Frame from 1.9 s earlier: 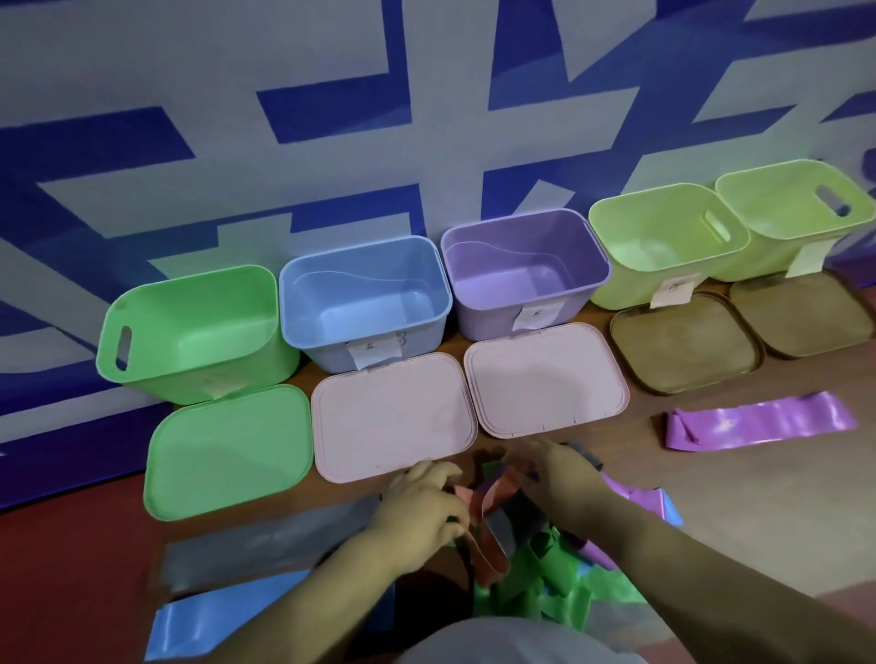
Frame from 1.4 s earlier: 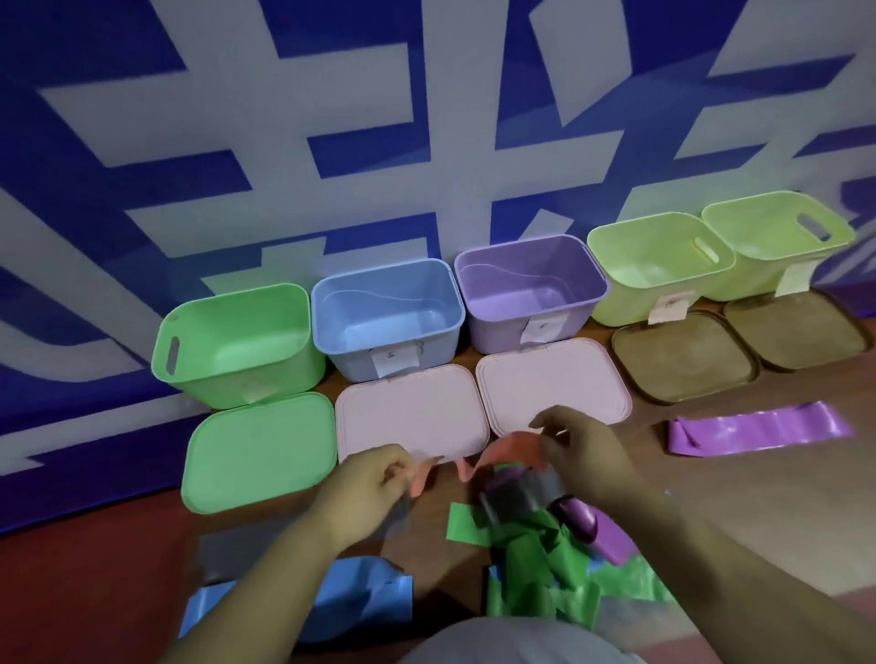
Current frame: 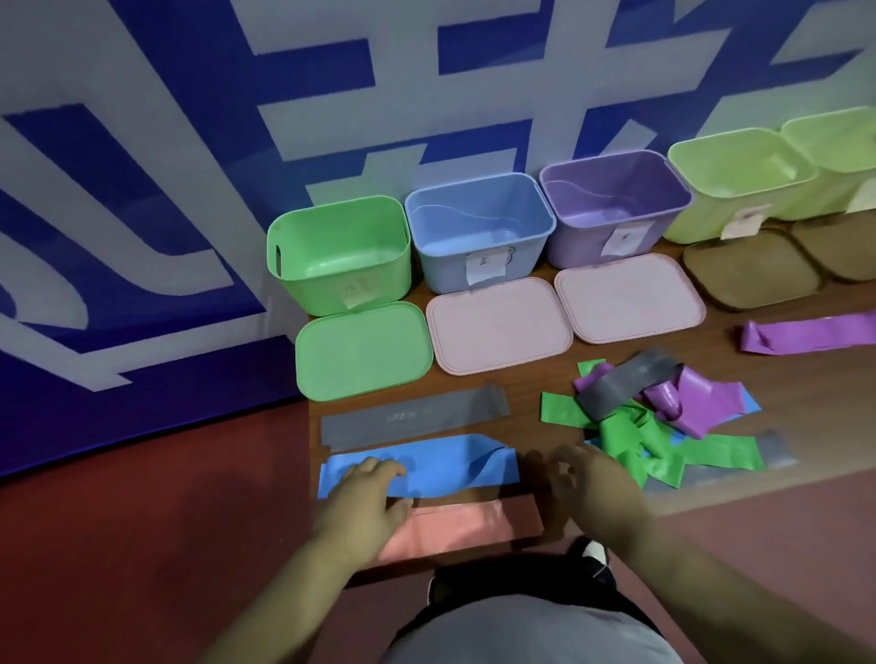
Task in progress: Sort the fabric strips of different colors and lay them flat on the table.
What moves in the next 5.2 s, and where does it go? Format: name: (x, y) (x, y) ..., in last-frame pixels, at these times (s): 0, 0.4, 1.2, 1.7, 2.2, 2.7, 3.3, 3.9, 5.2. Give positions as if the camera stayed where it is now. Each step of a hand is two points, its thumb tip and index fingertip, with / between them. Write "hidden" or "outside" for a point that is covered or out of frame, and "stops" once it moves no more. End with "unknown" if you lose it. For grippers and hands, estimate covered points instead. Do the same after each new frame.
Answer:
gray fabric strip: (627, 382) (627, 382) (641, 369) (607, 355) (481, 393) (406, 419) stops
gray fabric strip: (719, 470) (719, 470) (719, 470) (719, 470) (719, 470) (719, 470) (719, 470) (740, 477) (848, 387)
left hand: (407, 497)/(404, 471) (525, 438)/(518, 413) (616, 381)/(610, 379) (575, 346)/(581, 341) (428, 382)/(435, 379) (349, 418)/(353, 414) (473, 428)/(464, 395) (664, 473)/(654, 437) (795, 387)/(786, 328)
right hand: (559, 478)/(551, 469) (648, 421)/(642, 410) (690, 360)/(674, 349) (670, 365)/(642, 323) (550, 398)/(545, 386) (467, 403)/(468, 392) (580, 412)/(573, 395) (775, 484)/(768, 470) outside

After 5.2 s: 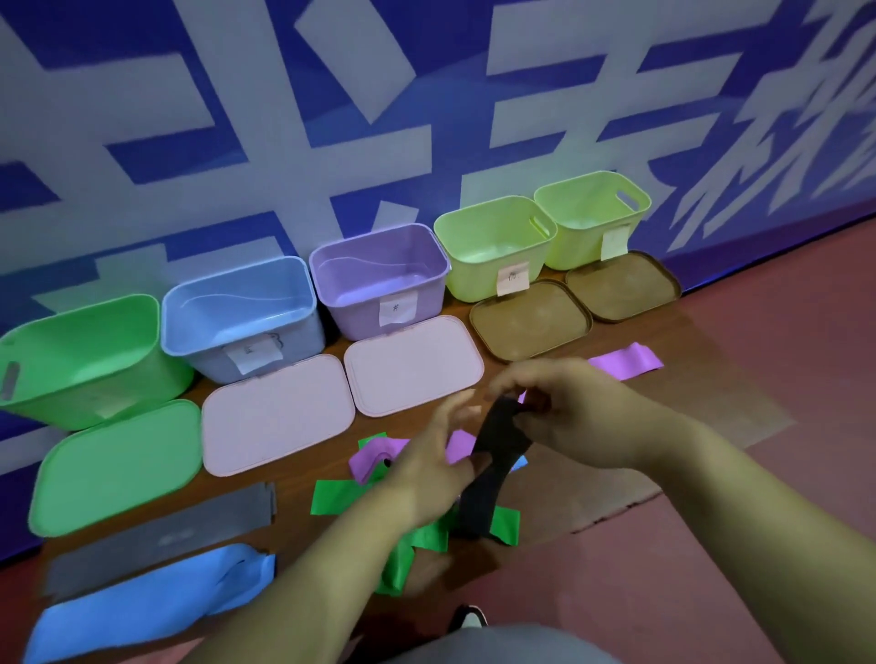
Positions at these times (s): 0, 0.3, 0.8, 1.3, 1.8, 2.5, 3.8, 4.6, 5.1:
gray fabric strip: (493, 459) (447, 427) (268, 510) (188, 538) (225, 521) (174, 535) stops
purple fabric strip: (460, 445) (460, 445) (460, 445) (460, 445) (460, 445) (457, 459) (434, 426) (414, 409) (464, 396)
left hand: (483, 456)/(474, 396) (411, 474)/(405, 429) (143, 599)/(153, 564) (14, 598)/(23, 586) (84, 551)/(107, 516) (307, 510)/(316, 474) (420, 408)/(438, 390) (341, 410)/(348, 393) (398, 388)/(412, 374)
right hand: (529, 421)/(492, 406) (447, 390)/(428, 382) (286, 452)/(259, 449) (227, 494)/(209, 492) (245, 494)/(248, 481) (437, 495)/(439, 479) (443, 442)/(449, 410) (477, 402)/(483, 376) (535, 390)/(536, 381)

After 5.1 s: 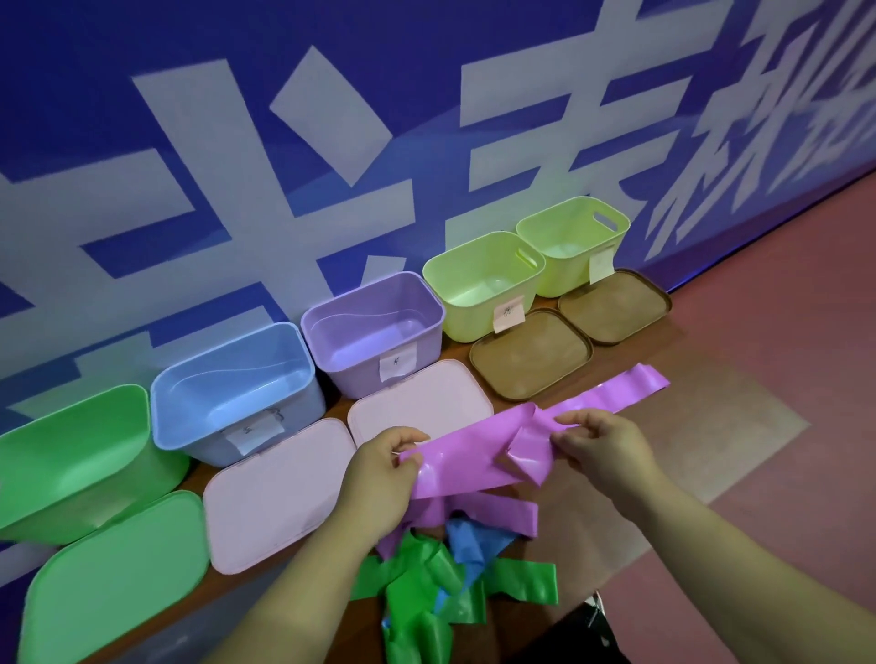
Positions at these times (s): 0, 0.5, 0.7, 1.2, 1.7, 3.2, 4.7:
purple fabric strip: (482, 455) (578, 401) (588, 397) (582, 402) (592, 402) stops
purple fabric strip: (465, 509) (465, 509) (465, 509) (465, 509) (454, 515) (562, 408) (586, 387)
blue fabric strip: (474, 545) (474, 545) (474, 545) (474, 545) (474, 545) (474, 545) (490, 495)
left hand: (413, 458)/(427, 443) (537, 400)/(552, 388) (548, 392)/(559, 378) (494, 433)/(480, 413) (414, 522)/(400, 489) (529, 414)/(525, 400) (478, 520)/(474, 484)
right hand: (556, 440)/(556, 431) (648, 373)/(650, 366) (659, 354)/(661, 356) (604, 388)/(595, 374) (526, 509)/(517, 488) (641, 354)/(632, 344) (523, 445)/(498, 442)

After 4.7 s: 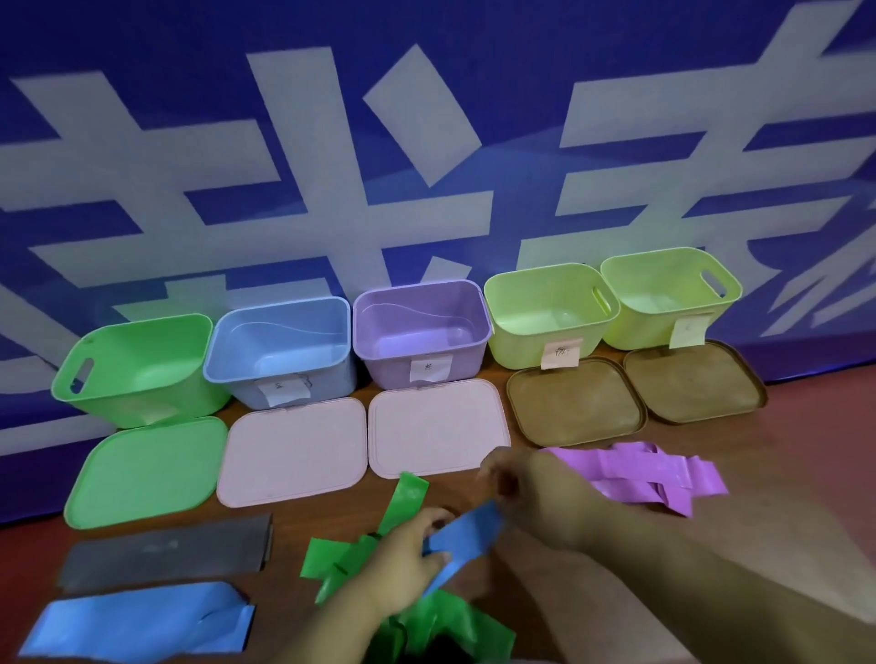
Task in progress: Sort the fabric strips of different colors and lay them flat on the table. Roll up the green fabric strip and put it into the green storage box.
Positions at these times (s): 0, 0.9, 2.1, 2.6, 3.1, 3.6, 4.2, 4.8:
blue fabric strip: (463, 538) (375, 523) (157, 626) (128, 622) (128, 622) (128, 622) (128, 622) hidden
green fabric strip: (335, 559) (335, 559) (335, 559) (335, 559) (352, 562) (371, 565) (370, 570) (331, 521)
green fabric strip: (390, 579) (390, 579) (390, 579) (390, 579) (378, 575) (411, 570) (439, 571) (417, 506)
left hand: (448, 555)/(456, 518) (313, 556)/(321, 519) (78, 627)/(104, 576) (209, 585)/(226, 543) (328, 573)/(334, 546) (327, 585)/(340, 559) (331, 571)/(340, 561) (322, 463)/(339, 446)
right hand: (512, 502)/(485, 489) (446, 467)/(424, 460) (218, 614)/(199, 615) (309, 583)/(318, 556) (381, 562)/(383, 549) (420, 571)/(426, 546) (482, 567)/(466, 547) (441, 443)/(411, 431)

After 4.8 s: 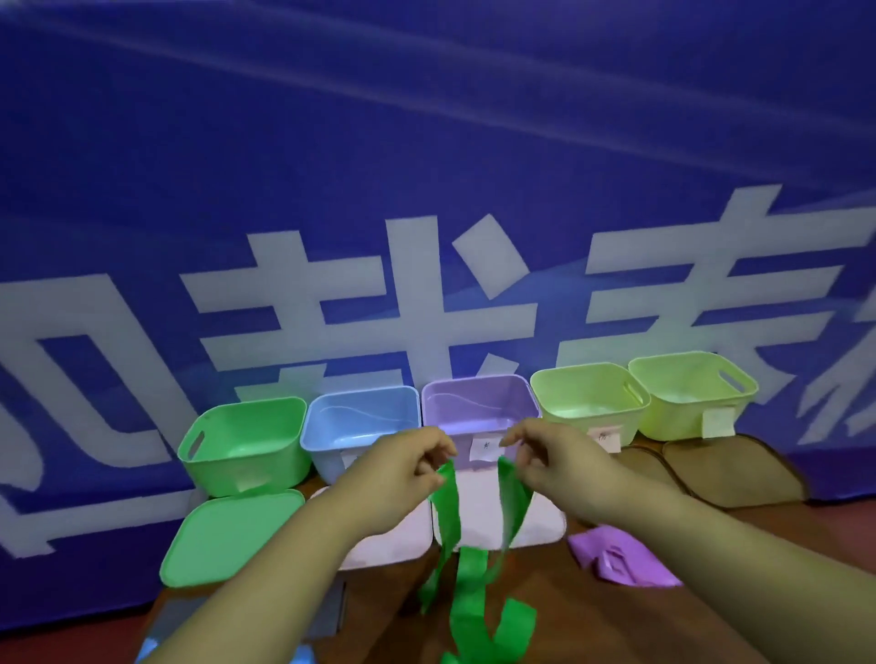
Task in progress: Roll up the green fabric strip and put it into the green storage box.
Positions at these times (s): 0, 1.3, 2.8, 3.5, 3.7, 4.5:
green fabric strip: (443, 527) (488, 344) (545, 333) (522, 356) (508, 375) (425, 527)
green fabric strip: (512, 513) (501, 341) (566, 327) (540, 344) (528, 363) (431, 526)
left hand: (439, 477)/(455, 461) (501, 216)/(488, 170) (560, 199)/(552, 180) (520, 251)/(524, 235) (509, 276)/(513, 267) (429, 484)/(440, 474)
right hand: (527, 464)/(506, 452) (517, 199)/(507, 171) (571, 187)/(572, 166) (542, 246)/(543, 224) (531, 274)/(530, 267) (525, 587)/(520, 587)

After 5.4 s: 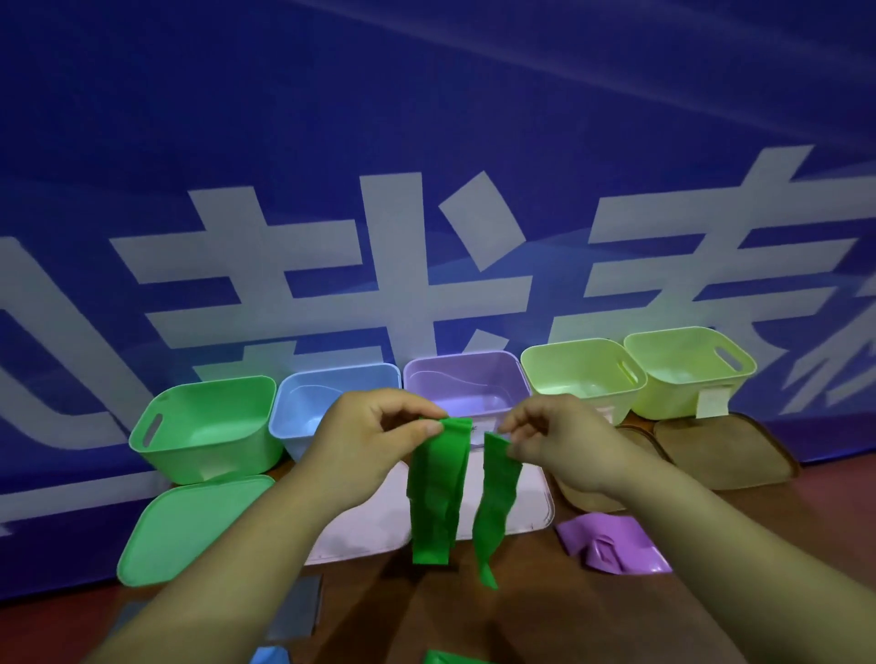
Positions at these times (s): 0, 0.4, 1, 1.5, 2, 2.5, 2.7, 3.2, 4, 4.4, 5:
green fabric strip: (437, 490) (475, 499) (483, 467) (463, 470) (467, 498) (445, 534) (423, 564) (441, 597) (501, 552) (611, 516) (680, 515)
green fabric strip: (445, 490) (486, 499) (494, 467) (474, 467) (480, 492) (455, 533) (429, 564) (446, 600) (512, 551) (623, 510) (693, 509)
green fabric strip: (494, 504) (528, 440) (508, 460) (485, 461) (492, 488) (461, 531) (433, 561) (451, 598) (524, 551) (651, 509) (728, 511)
green fabric strip: (454, 657) (454, 657) (454, 657) (454, 657) (454, 657) (454, 657) (454, 657) outside outside (772, 430) (815, 521)
left hand: (434, 423)/(446, 417) (487, 406)/(497, 393) (494, 380)/(493, 357) (465, 388)/(465, 356) (474, 403)/(470, 392) (440, 462)/(457, 454) (431, 511)/(445, 504) (447, 558)/(459, 554) (491, 479)/(504, 470) (596, 373)/(621, 352) (679, 337)/(682, 294)
right hand: (516, 453)/(506, 442) (522, 378)/(527, 360) (513, 374)/(517, 354) (486, 387)/(491, 369) (487, 412)/(494, 385) (504, 478)/(509, 467) (530, 589)/(537, 586) outside (587, 522)/(572, 510) (645, 327)/(645, 295) (681, 320)/(686, 284)

